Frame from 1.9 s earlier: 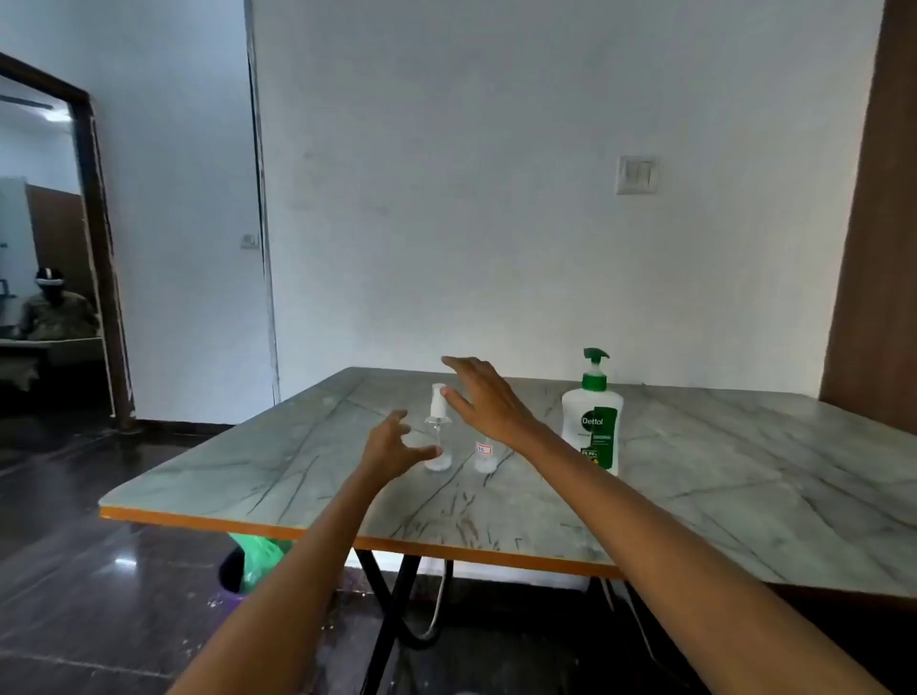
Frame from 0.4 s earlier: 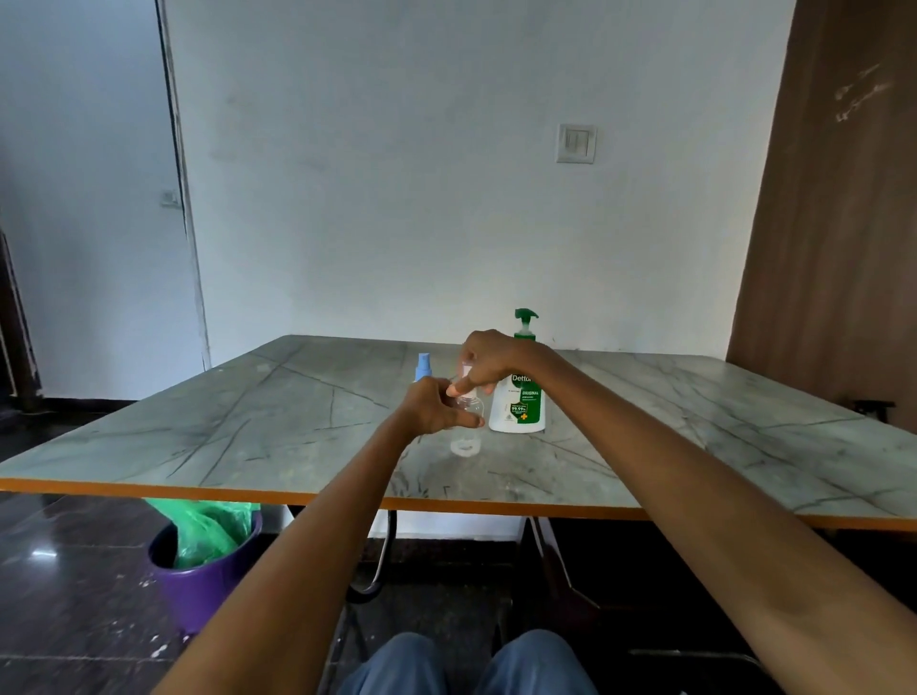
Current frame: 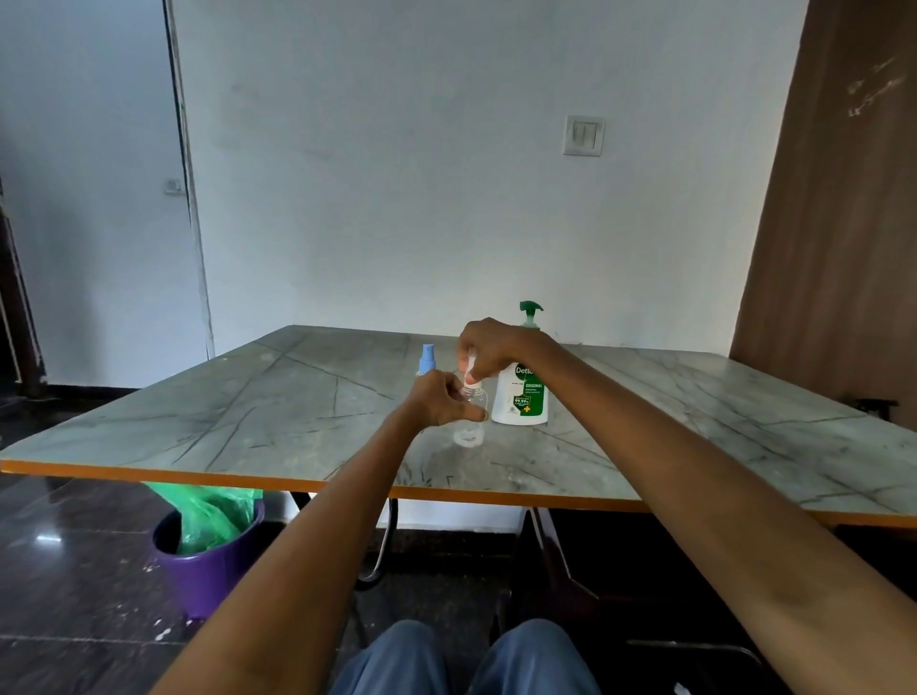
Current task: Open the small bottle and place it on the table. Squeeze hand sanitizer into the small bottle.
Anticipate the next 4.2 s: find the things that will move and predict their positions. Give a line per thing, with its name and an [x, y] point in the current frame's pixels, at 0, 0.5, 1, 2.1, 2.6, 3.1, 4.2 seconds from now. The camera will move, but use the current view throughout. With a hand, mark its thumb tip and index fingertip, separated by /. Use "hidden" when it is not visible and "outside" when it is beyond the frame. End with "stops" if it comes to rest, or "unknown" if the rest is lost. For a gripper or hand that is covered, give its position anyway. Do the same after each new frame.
white spray cap with tube: [471, 367] [470, 375] [472, 368] [703, 415] [702, 435] hidden [724, 439]
right hand: [471, 380]/[464, 368] [456, 377]/[470, 367] [472, 371]/[461, 361] [693, 415]/[706, 413] [702, 434]/[710, 428] [675, 405]/[691, 395] [527, 368]/[557, 333]

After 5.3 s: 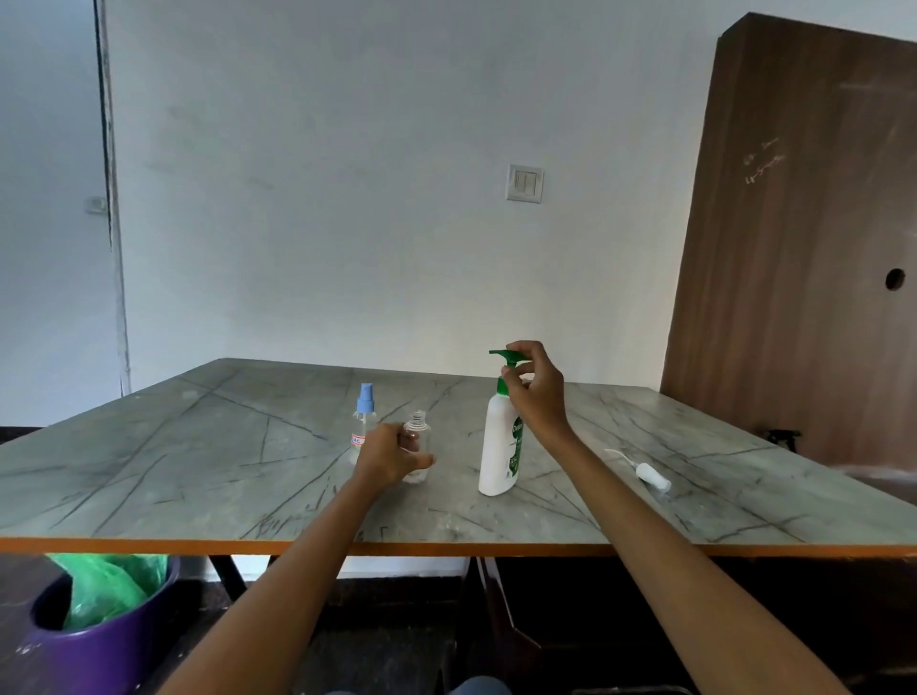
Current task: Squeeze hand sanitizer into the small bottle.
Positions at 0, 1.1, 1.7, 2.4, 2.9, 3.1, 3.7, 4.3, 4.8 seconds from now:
small clear plastic bottle: [415, 450] [474, 368] [473, 365] [462, 376] [466, 392] [463, 383] stops
left hand: [434, 459]/[419, 442] [494, 384]/[469, 341] [495, 372]/[485, 370] [493, 367]/[482, 371] [497, 382]/[483, 378] [495, 378]/[481, 370] stops
right hand: [505, 369]/[507, 349] [520, 353]/[508, 348] [508, 326]/[500, 342] [476, 348]/[496, 352] [479, 361]/[500, 363] [481, 359]/[491, 366] [484, 357]/[488, 364] [485, 358]/[487, 364] [486, 366]/[492, 367]

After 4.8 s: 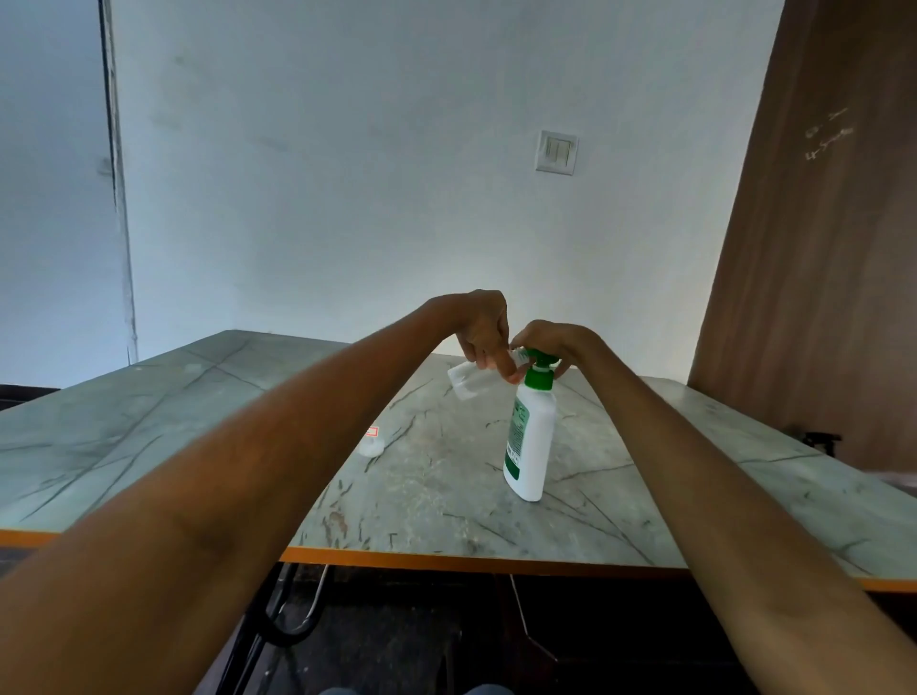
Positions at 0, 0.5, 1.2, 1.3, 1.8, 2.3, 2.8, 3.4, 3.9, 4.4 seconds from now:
right hand: [511, 354]/[517, 355] [498, 349]/[514, 347] [512, 360]/[520, 359] [505, 375]/[515, 366] [509, 367]/[513, 363] [514, 360]/[516, 356] [506, 373]/[513, 368] [504, 374]/[515, 365] [502, 375]/[512, 366] [506, 365]/[511, 359]

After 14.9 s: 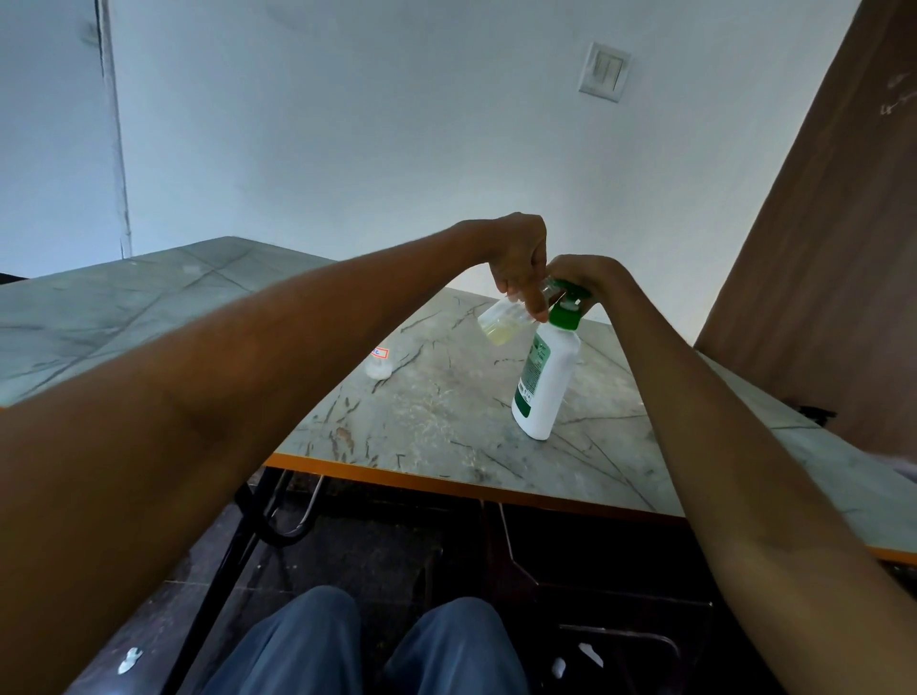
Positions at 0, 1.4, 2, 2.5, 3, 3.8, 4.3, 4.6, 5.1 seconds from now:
small clear plastic bottle: [510, 314] [511, 315] [511, 320] [511, 319] [511, 318] [518, 321] [508, 316] [527, 297] [519, 303]
left hand: [550, 314]/[532, 294] [551, 315]/[532, 296] [552, 317]/[533, 298] [556, 316]/[537, 297] [556, 314]/[536, 295] [559, 314]/[546, 249] [533, 306]/[504, 251] [551, 289]/[527, 288] [550, 312]/[537, 296]
right hand: [529, 291]/[533, 294] [529, 294]/[537, 298] [528, 299]/[534, 301] [531, 289]/[534, 292] [526, 291]/[532, 296] [555, 244]/[547, 248] [561, 241]/[543, 249] [569, 269]/[541, 262] [563, 269]/[539, 262]

